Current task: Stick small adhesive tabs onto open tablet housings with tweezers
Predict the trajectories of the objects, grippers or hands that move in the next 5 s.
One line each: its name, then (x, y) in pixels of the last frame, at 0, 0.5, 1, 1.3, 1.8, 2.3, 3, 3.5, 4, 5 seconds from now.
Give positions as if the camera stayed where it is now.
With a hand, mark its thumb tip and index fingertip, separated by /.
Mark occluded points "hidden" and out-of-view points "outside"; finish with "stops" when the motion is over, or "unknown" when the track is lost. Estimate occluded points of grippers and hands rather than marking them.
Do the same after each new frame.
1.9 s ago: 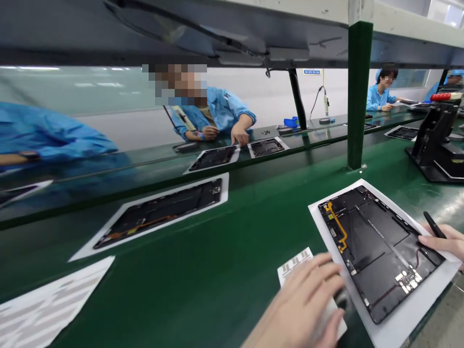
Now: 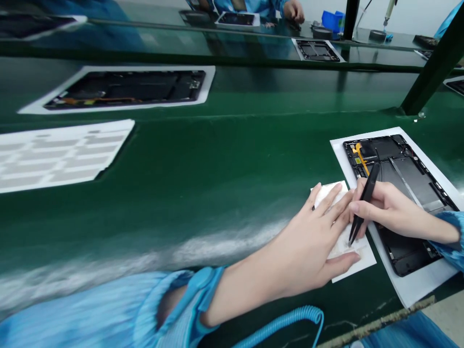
black tweezers: (365, 202) (363, 203) (397, 196) outside outside outside outside (463, 287) (461, 268) (462, 270)
small sheet of adhesive tabs: (344, 233) (344, 232) (341, 231) (337, 217) stops
left hand: (360, 256)/(357, 208) (357, 256)/(358, 207) (349, 247)/(361, 205) (372, 273)/(387, 260) (392, 281)/(396, 278) (393, 280)/(395, 279) (387, 285)/(394, 282) (383, 276)/(397, 272) (384, 277)/(394, 271) (362, 262)/(392, 259)
right hand: (342, 212)/(353, 214) (343, 211)/(352, 215) (377, 205)/(378, 211) (444, 245)/(449, 256) (431, 256)/(440, 275) (429, 262)/(439, 281) (430, 263)/(442, 286) (428, 264)/(440, 287) (416, 255)/(427, 270) (420, 256)/(432, 279)

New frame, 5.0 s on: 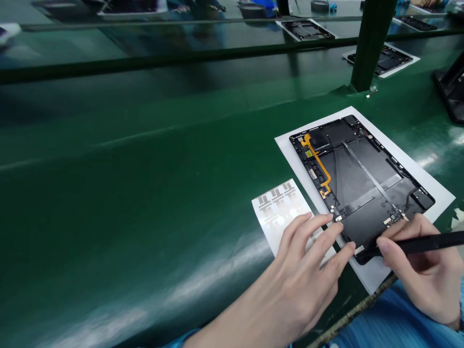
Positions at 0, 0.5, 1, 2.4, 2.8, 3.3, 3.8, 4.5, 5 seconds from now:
black tweezers: (415, 245) (417, 248) (411, 234) (423, 223) (411, 226) (411, 224) (431, 207) (404, 221) (429, 206)
left hand: (324, 261)/(353, 250) (332, 271)/(354, 256) (338, 274)/(352, 263) (338, 270)/(355, 259) (339, 269)/(357, 257) (338, 269)/(358, 257) (337, 266)/(357, 259) stops
right hand: (377, 241)/(389, 261) (377, 250)/(386, 256) (377, 245)/(384, 247) (389, 227)/(397, 232) (376, 233)/(386, 239) (376, 232)/(384, 239) (396, 210)/(401, 222) (374, 225)/(380, 237) (393, 212)/(399, 224)

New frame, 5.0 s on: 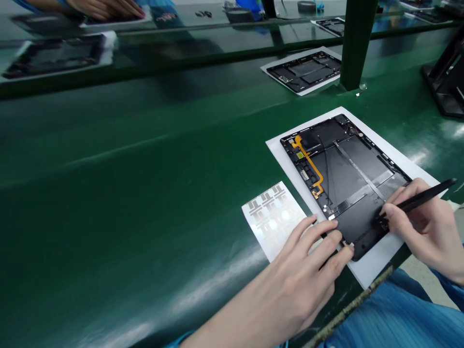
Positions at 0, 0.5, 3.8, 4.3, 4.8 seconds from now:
black tweezers: (418, 200) (434, 199) hidden hidden (426, 205)
open tablet housing on white liner: (305, 72) (305, 72) hidden hidden (278, 60)
left hand: (331, 262)/(351, 256) (329, 229)/(347, 224) unknown
right hand: (383, 208)/(389, 219) (398, 199)/(403, 209) unknown

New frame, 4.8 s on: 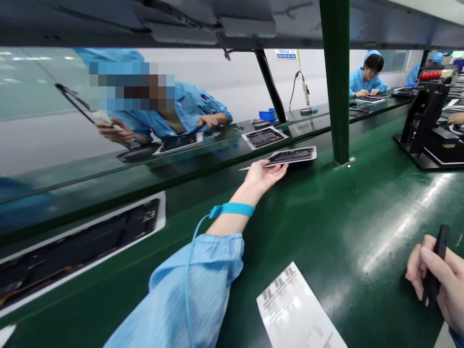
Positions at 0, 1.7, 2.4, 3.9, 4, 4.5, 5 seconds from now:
black tweezers: (436, 265) hidden (315, 296) (433, 301) (432, 301) (432, 307) (431, 311)
small sheet of adhesive tabs: (300, 315) (335, 311) (340, 322) (296, 311) stops
open tablet housing on white liner: (290, 157) hidden (363, 249) stops
left hand: (270, 153)/(276, 157) outside/(324, 271) outside/(331, 277) outside outside outside outside

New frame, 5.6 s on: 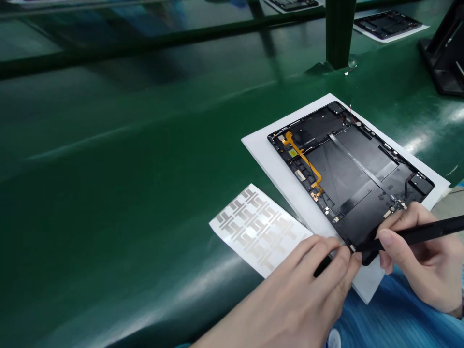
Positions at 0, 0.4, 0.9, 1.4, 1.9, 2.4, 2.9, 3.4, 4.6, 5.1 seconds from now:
black tweezers: (416, 235) (415, 233) (416, 233) (420, 235) (420, 236) (417, 240) (406, 226) (420, 215) (449, 201) (434, 203)
open tablet housing on white liner: (349, 176) (349, 176) (349, 176) (349, 176) (349, 176) (349, 176) (349, 176) (349, 176) (349, 176) (348, 193)
left hand: (346, 290)/(363, 258) (345, 288)/(365, 255) (344, 286)/(358, 263) (337, 276)/(358, 258) (340, 269)/(355, 251) (343, 279)/(356, 258) (341, 284)/(355, 263) (342, 278)/(359, 255) (336, 188)/(343, 169) (278, 119)/(267, 132)
right hand: (374, 233)/(389, 252) (374, 229)/(386, 249) (375, 233)/(387, 252) (384, 231)/(397, 255) (375, 238)/(389, 258) (378, 248)/(387, 256) (372, 245)/(381, 246) (382, 227)/(392, 234) (420, 196)/(420, 211) (414, 198)/(406, 212)

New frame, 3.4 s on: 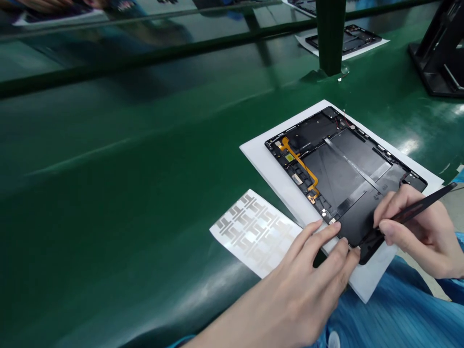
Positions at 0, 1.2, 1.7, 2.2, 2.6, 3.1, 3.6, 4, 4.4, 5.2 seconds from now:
black tweezers: (412, 212) (441, 197) (428, 200) (432, 205) (424, 202) (355, 164) (242, 56) (241, 62) (177, 40) (456, 171)
small sheet of adhesive tabs: (256, 235) (256, 235) (256, 235) (256, 235) (256, 235) (269, 255) (270, 242) (270, 241) (271, 247) (289, 249)
open tablet housing on white liner: (344, 179) (344, 179) (339, 192) (243, 143) (96, 70) hidden hidden hidden hidden hidden
open tablet housing on white liner: (348, 41) (348, 41) (348, 41) (348, 41) (348, 41) (348, 41) (287, 51) (286, 56) (221, 53) (353, 178)
left hand: (340, 278)/(357, 254) (331, 189)/(338, 171) (274, 126)/(264, 138) unknown
right hand: (377, 225)/(387, 232) (413, 194)/(414, 209) (408, 196)/(402, 210) (417, 202)/(411, 221) (405, 200)/(395, 217) (343, 169)/(347, 188) (247, 86)/(249, 74) (248, 79)/(252, 70) (214, 70)/(222, 63) (423, 182)/(408, 189)

